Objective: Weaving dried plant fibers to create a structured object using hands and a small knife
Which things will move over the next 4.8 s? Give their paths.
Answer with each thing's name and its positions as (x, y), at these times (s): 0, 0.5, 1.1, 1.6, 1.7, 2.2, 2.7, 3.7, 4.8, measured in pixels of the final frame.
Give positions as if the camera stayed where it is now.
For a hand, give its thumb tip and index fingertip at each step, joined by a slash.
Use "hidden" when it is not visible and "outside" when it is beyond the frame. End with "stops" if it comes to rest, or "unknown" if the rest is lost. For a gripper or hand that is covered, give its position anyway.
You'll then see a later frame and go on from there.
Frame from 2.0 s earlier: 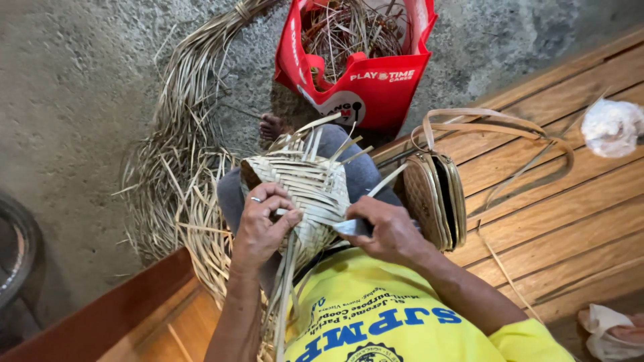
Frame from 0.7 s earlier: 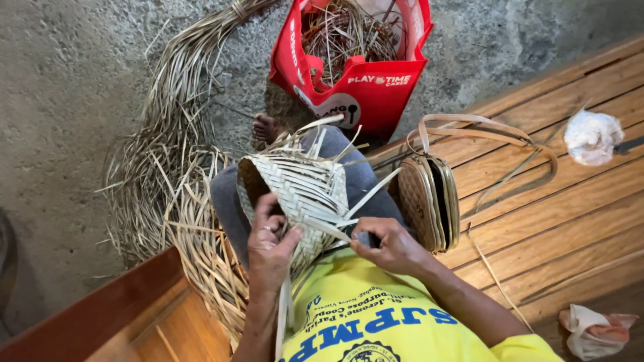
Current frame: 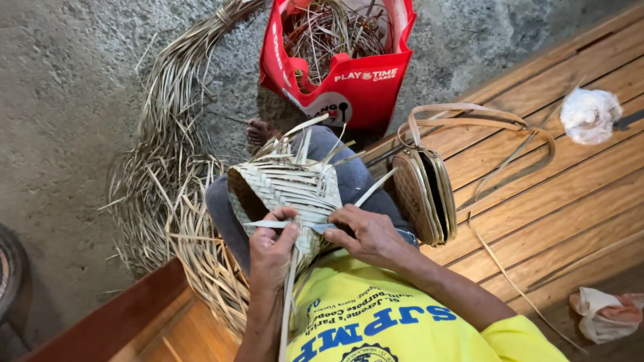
left hand: (297, 227)/(295, 214) (298, 228)/(299, 215) (307, 235)/(308, 228) (298, 230)/(305, 228) (298, 230)/(300, 234) (304, 227)/(298, 230) (302, 227)/(296, 230) (304, 222)/(297, 220) (300, 220)/(295, 224)

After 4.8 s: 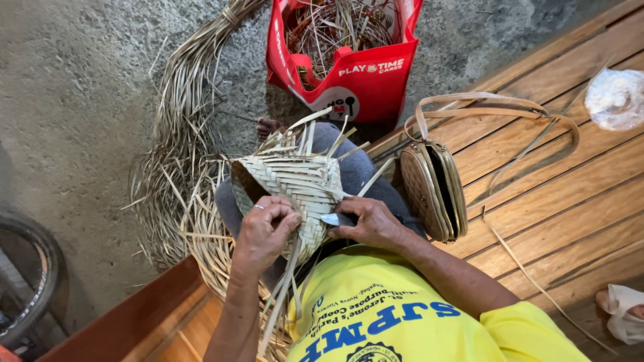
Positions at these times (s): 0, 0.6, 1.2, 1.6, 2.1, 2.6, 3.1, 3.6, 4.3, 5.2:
right hand: (330, 234)/(335, 218) (328, 235)/(333, 218) (329, 234)/(333, 217) (328, 233)/(332, 217) (329, 234)/(333, 218) (329, 234)/(333, 217) (329, 236)/(334, 216) (328, 229)/(336, 217) (318, 228)/(336, 217) (321, 233)/(332, 220)

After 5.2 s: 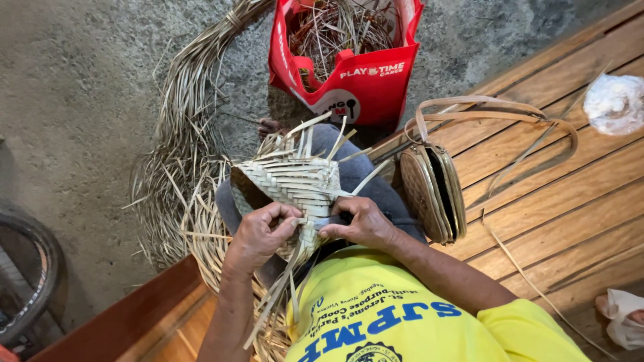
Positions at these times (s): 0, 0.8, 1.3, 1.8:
left hand: (295, 222)/(295, 223) (301, 221)/(299, 224) (308, 224)/(302, 224) (296, 222)/(293, 221)

